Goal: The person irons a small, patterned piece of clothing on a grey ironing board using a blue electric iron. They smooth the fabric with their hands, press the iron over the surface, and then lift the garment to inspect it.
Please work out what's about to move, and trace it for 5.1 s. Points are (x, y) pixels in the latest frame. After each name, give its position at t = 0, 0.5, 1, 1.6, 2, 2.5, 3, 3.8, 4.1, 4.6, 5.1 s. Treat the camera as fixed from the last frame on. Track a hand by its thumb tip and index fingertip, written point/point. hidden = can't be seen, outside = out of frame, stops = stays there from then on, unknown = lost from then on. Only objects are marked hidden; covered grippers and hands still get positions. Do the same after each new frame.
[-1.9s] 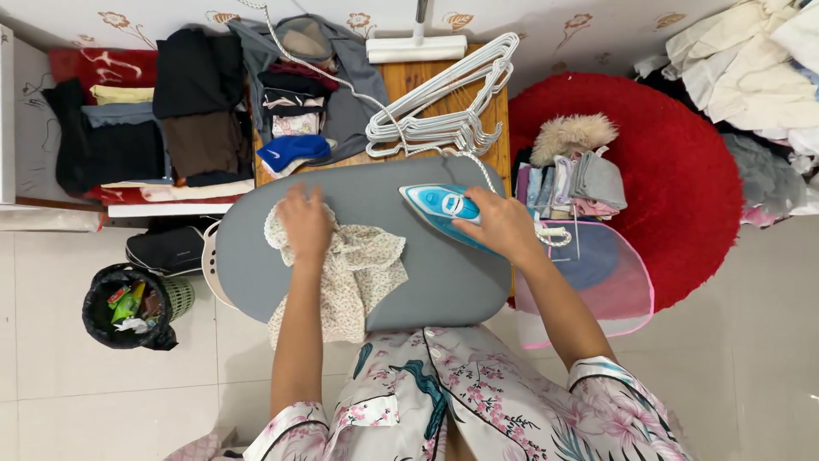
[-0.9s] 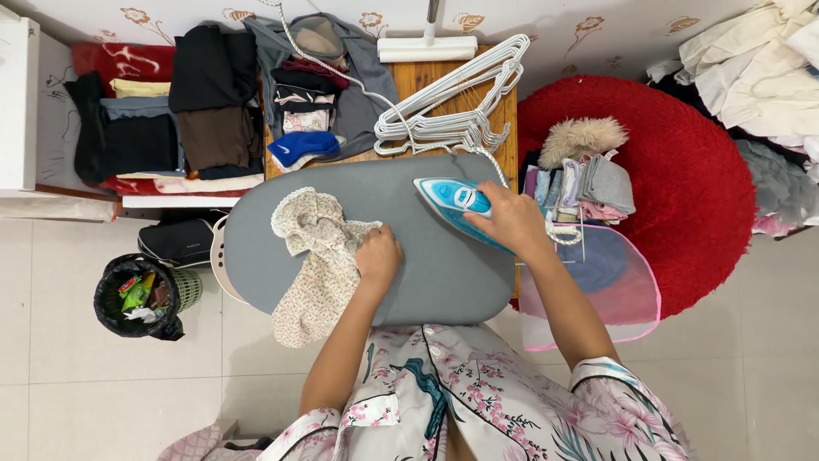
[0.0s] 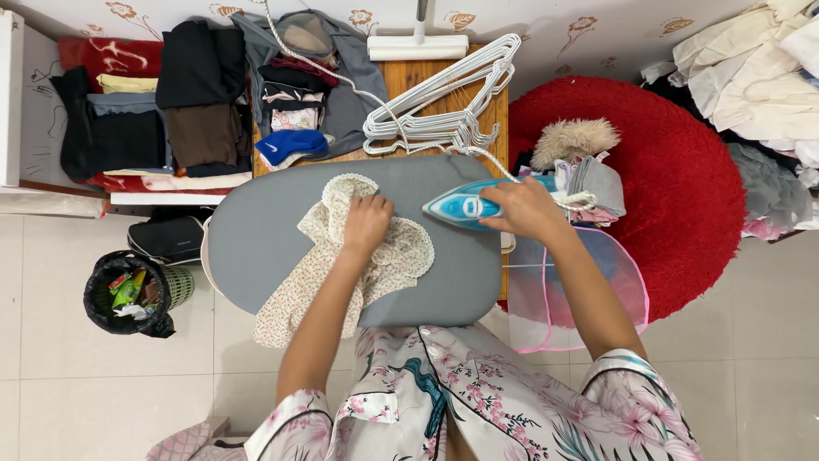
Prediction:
blue and white electric iron: (484, 204) (471, 204) (460, 193) (444, 189) (448, 193) (453, 188) (444, 186) (430, 185) (422, 189) (403, 193) (396, 195)
small cream floral garment: (343, 262) (353, 261) (352, 264) (354, 272) (359, 273) (363, 273) (360, 272) (358, 271) (357, 275) (351, 276) (347, 278)
left hand: (382, 213)/(384, 210) (381, 211)/(382, 211) (364, 198)/(356, 178) (335, 232)/(327, 228) (379, 205)/(376, 202) (371, 224)/(363, 224) (362, 207)/(353, 203) (323, 234)/(324, 240) (316, 240)/(314, 245) (308, 238)/(302, 240) (304, 230)/(298, 232)
right hand: (484, 222)/(485, 199) (467, 234)/(459, 212) (454, 222)/(447, 201) (447, 215)/(436, 196) (451, 220)/(436, 199) (457, 216)/(445, 195) (445, 213)/(433, 192) (428, 210)/(418, 189) (418, 207)/(410, 187) (399, 213)/(389, 191) (391, 215)/(379, 196)

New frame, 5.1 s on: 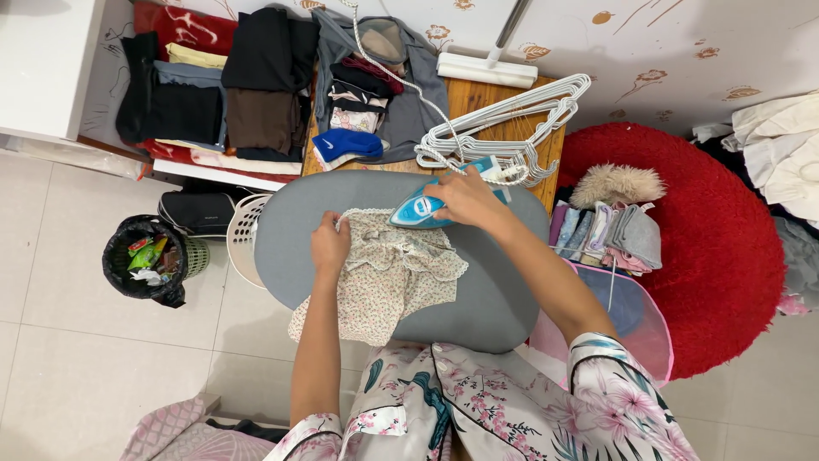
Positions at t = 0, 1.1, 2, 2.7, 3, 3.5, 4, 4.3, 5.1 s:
blue and white electric iron: (447, 200) (464, 181) (465, 208) (467, 215) (464, 225) (504, 225) (519, 232) (526, 238) (521, 257)
small cream floral garment: (379, 273) (382, 267) (243, 215) (305, 198) (314, 196) (336, 209) (341, 209) (342, 203) (350, 201)
left hand: (345, 218)/(338, 220) (355, 225)/(344, 213) (167, 141)/(124, 105) (331, 249)/(308, 246) (374, 247)/(371, 246) (429, 277)/(429, 272) (424, 212)/(410, 203) (416, 221)/(410, 207) (420, 201)/(430, 199)
right hand: (438, 219)/(429, 198) (452, 195)/(454, 169) (456, 214)/(465, 188) (456, 226)/(464, 201) (456, 236)/(463, 210) (495, 236)/(501, 211) (509, 247)/(517, 223) (513, 256)/(522, 231) (505, 276)/(511, 253)

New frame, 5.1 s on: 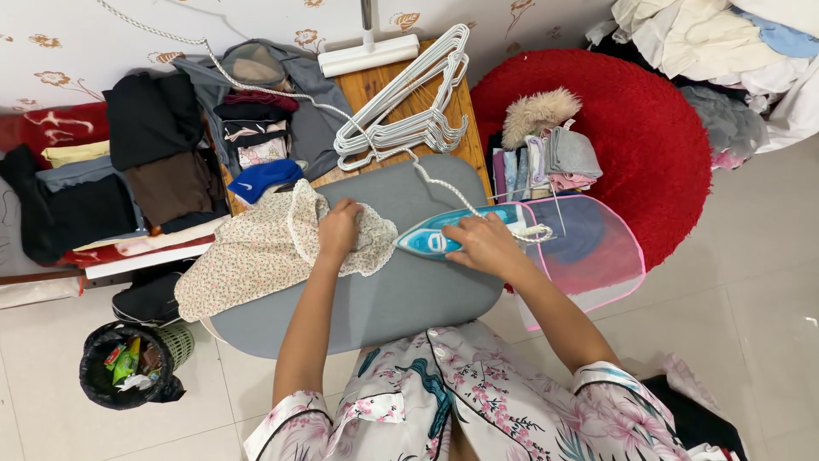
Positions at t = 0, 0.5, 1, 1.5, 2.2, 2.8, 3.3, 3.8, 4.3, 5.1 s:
blue and white electric iron: (458, 234) (443, 238) (441, 238) (442, 239) (426, 238) (425, 242) (419, 240) (418, 243) (437, 234) (434, 232)
left hand: (353, 217)/(361, 212) (353, 230)/(357, 212) (357, 275)/(361, 258) (365, 286)/(365, 276) (363, 282)/(361, 276) (360, 290)/(359, 279) (361, 292)/(360, 281) (361, 292)/(361, 283) (370, 288)/(368, 279) (381, 288)/(381, 277)
right hand: (451, 258)/(447, 235) (431, 261)/(429, 239) (430, 262)/(428, 239) (432, 265)/(426, 243) (413, 266)/(408, 244) (418, 271)/(411, 250) (415, 271)/(408, 251) (418, 271)/(408, 254) (435, 255)/(427, 233) (432, 254)/(424, 228)

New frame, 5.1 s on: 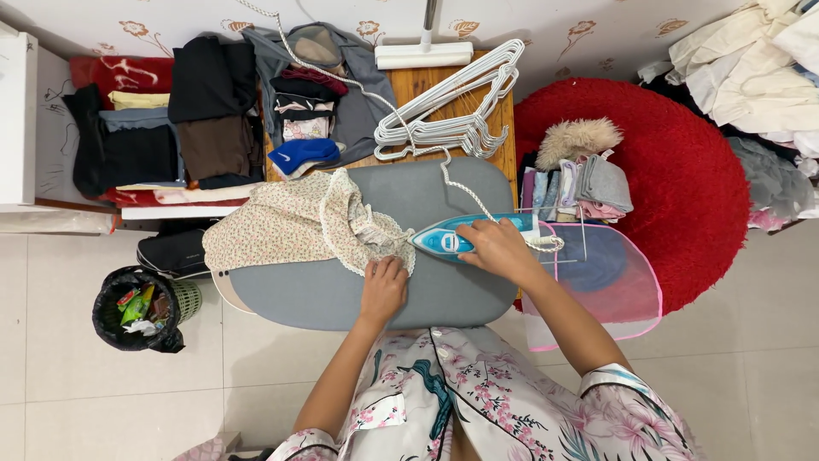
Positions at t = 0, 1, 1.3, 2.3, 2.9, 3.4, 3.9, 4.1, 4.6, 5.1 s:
blue and white electric iron: (470, 238) (464, 250) (464, 248) (463, 239) (468, 225) (466, 217) (451, 212) (450, 205) (430, 201) (423, 194)
left hand: (402, 282)/(404, 272) (384, 269)/(378, 261) (378, 269)/(373, 264) (381, 225)/(366, 222) (378, 222)/(378, 221) (378, 218)/(376, 215) (373, 217)/(368, 214) (368, 217)/(363, 216) (365, 235)/(362, 221) (357, 238)/(348, 236)
right hand: (462, 260)/(460, 233) (454, 272)/(452, 248) (454, 270)/(454, 247) (457, 263)/(455, 241) (461, 250)/(454, 229) (462, 245)/(455, 223) (448, 238)/(439, 216) (445, 232)/(437, 211) (429, 228)/(418, 208) (418, 218)/(408, 198)

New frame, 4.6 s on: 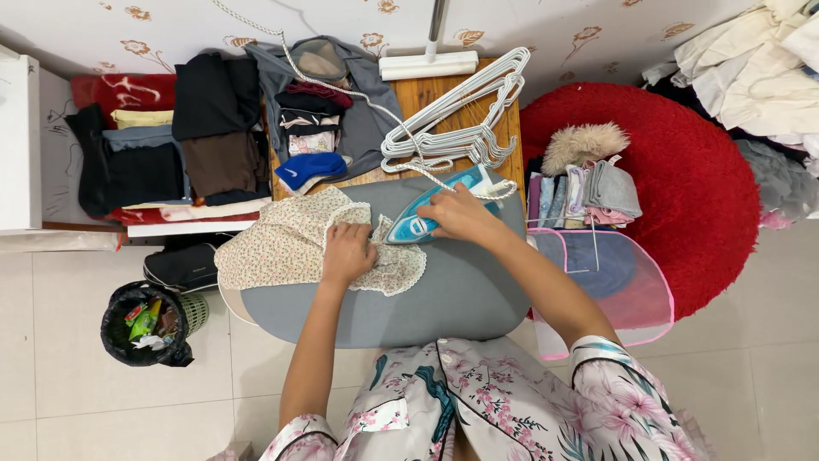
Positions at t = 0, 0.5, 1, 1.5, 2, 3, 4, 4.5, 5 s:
blue and white electric iron: (438, 210) (427, 203) (431, 200) (429, 205) (426, 209) (428, 208) (606, 235) (580, 237) (573, 241)
small cream floral garment: (312, 243) (310, 245) (310, 246) (309, 245) (309, 247) (310, 245) (357, 232) (385, 233) (383, 232)
left hand: (372, 245)/(369, 231) (365, 248)/(355, 246) (363, 248)/(351, 247) (362, 247)/(349, 244) (363, 249)/(351, 245) (364, 248)/(351, 244) (430, 236)/(424, 227) (459, 238)/(454, 233) (446, 233)/(444, 229)
right hand: (437, 236)/(426, 217) (426, 227)/(415, 208) (426, 220)/(418, 200) (423, 222)/(419, 202) (423, 230)/(413, 209) (420, 227)/(414, 205) (572, 228)/(591, 211) (559, 225)/(579, 221) (552, 231)/(572, 230)

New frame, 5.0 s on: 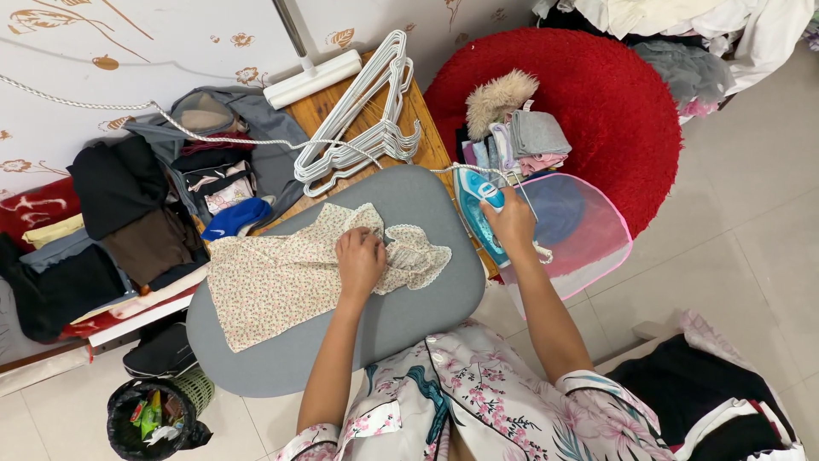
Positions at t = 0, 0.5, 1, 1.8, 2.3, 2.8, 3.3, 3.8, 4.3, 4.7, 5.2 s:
blue and white electric iron: (490, 215) (483, 220) (429, 346) stops
small cream floral garment: (317, 269) (314, 273) (312, 273) (279, 284) (280, 324) (321, 359) (366, 427) outside outside outside outside
left hand: (380, 246)/(377, 242) (347, 244)/(346, 238) (369, 237)/(358, 225) (318, 284)/(322, 280) (314, 377)/(299, 359) (340, 445)/(330, 429) (369, 454)/(356, 427) (383, 445)/(373, 431) outside/(381, 459) outside/(381, 454) (389, 451)/(384, 442)
right hand: (482, 205)/(500, 197) (479, 210)/(499, 187) (415, 258)/(418, 250) (376, 278)/(383, 275) (360, 339)/(340, 334) (368, 409)/(362, 405) (381, 437)/(373, 433) (380, 447)/(372, 442) outside outside (397, 449)/(387, 453)

